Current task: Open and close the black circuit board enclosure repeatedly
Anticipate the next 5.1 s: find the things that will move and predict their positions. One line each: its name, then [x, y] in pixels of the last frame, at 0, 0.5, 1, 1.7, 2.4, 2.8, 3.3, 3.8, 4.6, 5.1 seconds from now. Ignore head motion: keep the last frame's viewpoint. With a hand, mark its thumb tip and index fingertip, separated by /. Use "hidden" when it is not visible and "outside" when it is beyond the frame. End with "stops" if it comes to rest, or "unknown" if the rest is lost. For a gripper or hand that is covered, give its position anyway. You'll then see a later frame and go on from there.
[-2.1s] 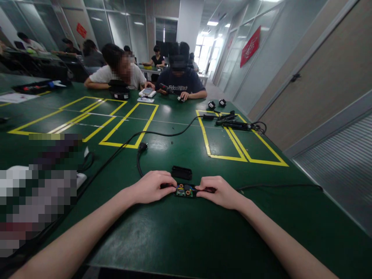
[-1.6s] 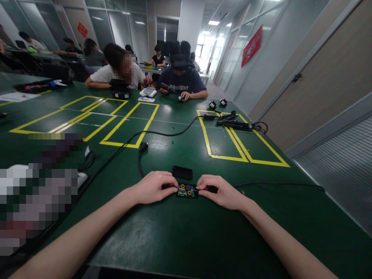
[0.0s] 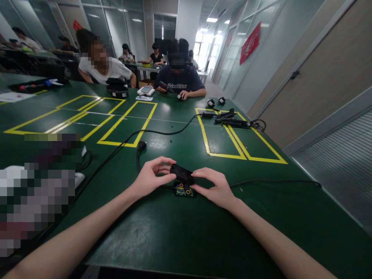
black enclosure lid: [182, 174] [186, 185] [185, 188] [187, 188] [182, 193] [179, 189] [179, 189] [179, 188] [183, 178] [188, 182]
left hand: [177, 178]/[176, 165] [182, 186]/[180, 174] [180, 189]/[182, 176] [186, 182]/[189, 171] [187, 181]/[191, 176] [184, 177]/[189, 172] [187, 180]/[192, 176] [186, 179]/[191, 177] [179, 165]/[168, 169] [184, 193]/[186, 177]
right hand: [191, 184]/[189, 178] [192, 190]/[190, 193] [194, 187]/[192, 189] [204, 182]/[197, 190] [187, 201]/[182, 200] [191, 202]/[178, 196] [188, 208]/[173, 201] [187, 209]/[171, 199] [185, 197]/[185, 175] [196, 176]/[190, 177]

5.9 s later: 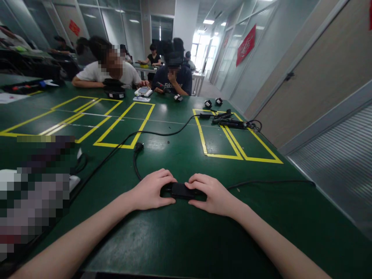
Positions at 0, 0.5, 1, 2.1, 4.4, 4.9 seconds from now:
black enclosure lid: [182, 189] [184, 187] [184, 188] [180, 187] [256, 152] [262, 154]
black enclosure base: [183, 196] [184, 193] [184, 193] [178, 194] [255, 156] [257, 158]
left hand: [173, 202]/[177, 188] [179, 192]/[181, 184] [180, 195]/[182, 187] [180, 198]/[181, 185] [177, 194]/[180, 195] [177, 194]/[180, 195]
right hand: [189, 201]/[187, 192] [185, 194]/[182, 186] [185, 196]/[185, 190] [186, 193]/[181, 184] [249, 157]/[256, 152] unknown

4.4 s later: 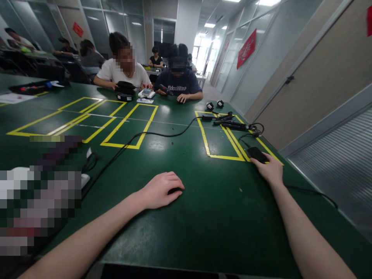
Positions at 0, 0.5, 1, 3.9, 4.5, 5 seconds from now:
black enclosure lid: [257, 154] [263, 156] [268, 158] [240, 157] [186, 191] [183, 176]
black enclosure base: [257, 158] [258, 159] [259, 160] [235, 158] [183, 206] [186, 212]
circuit board with black power cord: hidden hidden [265, 162] [242, 159] [186, 197] [182, 192]
left hand: [181, 193]/[184, 194] [182, 193]/[184, 194] [182, 194]/[184, 195] [182, 194]/[184, 195] [184, 211]/[187, 188] [183, 214]/[186, 183]

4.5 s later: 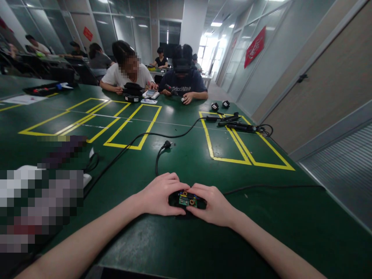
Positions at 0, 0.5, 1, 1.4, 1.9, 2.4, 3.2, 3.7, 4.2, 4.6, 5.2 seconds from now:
black enclosure lid: [187, 195] [185, 179] [185, 179] [185, 175] stops
black enclosure base: [185, 209] [187, 215] [187, 206] [185, 203] [185, 203] [185, 203] [184, 194] stops
circuit board with black power cord: [188, 200] [183, 194] [185, 192] [185, 188] [185, 185] [186, 197] [184, 189] stops
left hand: [186, 214]/[189, 190] [185, 218]/[188, 185] [175, 190]/[177, 186] [175, 186]/[179, 181] [173, 182]/[174, 183] [169, 193]/[171, 194] [169, 189]/[168, 190] [169, 189]/[168, 190] [170, 189]/[172, 189] [170, 189]/[172, 189] [170, 189]/[171, 192]
right hand: [188, 208]/[183, 198] [186, 199]/[181, 186] [191, 199]/[184, 187] [194, 188]/[191, 179] [202, 181]/[202, 187] [200, 194]/[200, 198] [196, 185]/[194, 191] [198, 187]/[195, 192] [197, 195]/[197, 191] [197, 193]/[198, 192] [197, 192]/[196, 196]

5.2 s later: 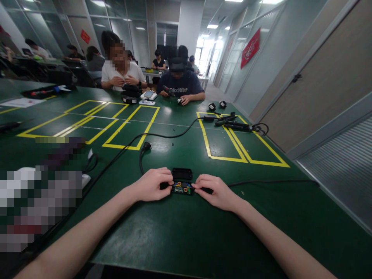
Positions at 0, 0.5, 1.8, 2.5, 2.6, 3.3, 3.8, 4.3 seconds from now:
black enclosure lid: [182, 174] [182, 174] [183, 177] [183, 186] [182, 187] [183, 184] [185, 188] [179, 185]
left hand: [169, 188]/[170, 191] [171, 175]/[170, 180] [173, 177]/[174, 173] [178, 190]/[177, 184] [177, 199]/[178, 184] [182, 192]/[179, 186] [184, 196]/[181, 188] [186, 190]/[177, 191]
right hand: [194, 190]/[194, 194] [195, 186]/[191, 187] [192, 180]/[188, 172] [192, 187]/[189, 188] [191, 195]/[186, 187] [188, 192]/[184, 184] [186, 196]/[184, 187] [191, 194]/[181, 186]

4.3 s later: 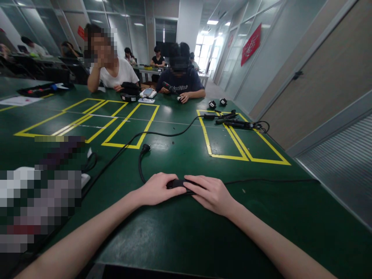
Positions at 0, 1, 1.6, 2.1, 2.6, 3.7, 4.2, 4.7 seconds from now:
black enclosure lid: [180, 184] [184, 183] [191, 190] [188, 188] [191, 195] hidden hidden [263, 154]
black enclosure base: [181, 190] [185, 188] [191, 197] [188, 192] [191, 199] hidden hidden [259, 157]
left hand: [187, 189]/[178, 190] [188, 190]/[184, 184] [183, 197]/[187, 186] [187, 194]/[183, 186] [191, 204]/[183, 193] [184, 197]/[187, 195] stops
right hand: [193, 192]/[182, 185] [192, 185]/[183, 180] [188, 198]/[186, 187] [189, 195]/[187, 188] [191, 209]/[194, 196] unknown

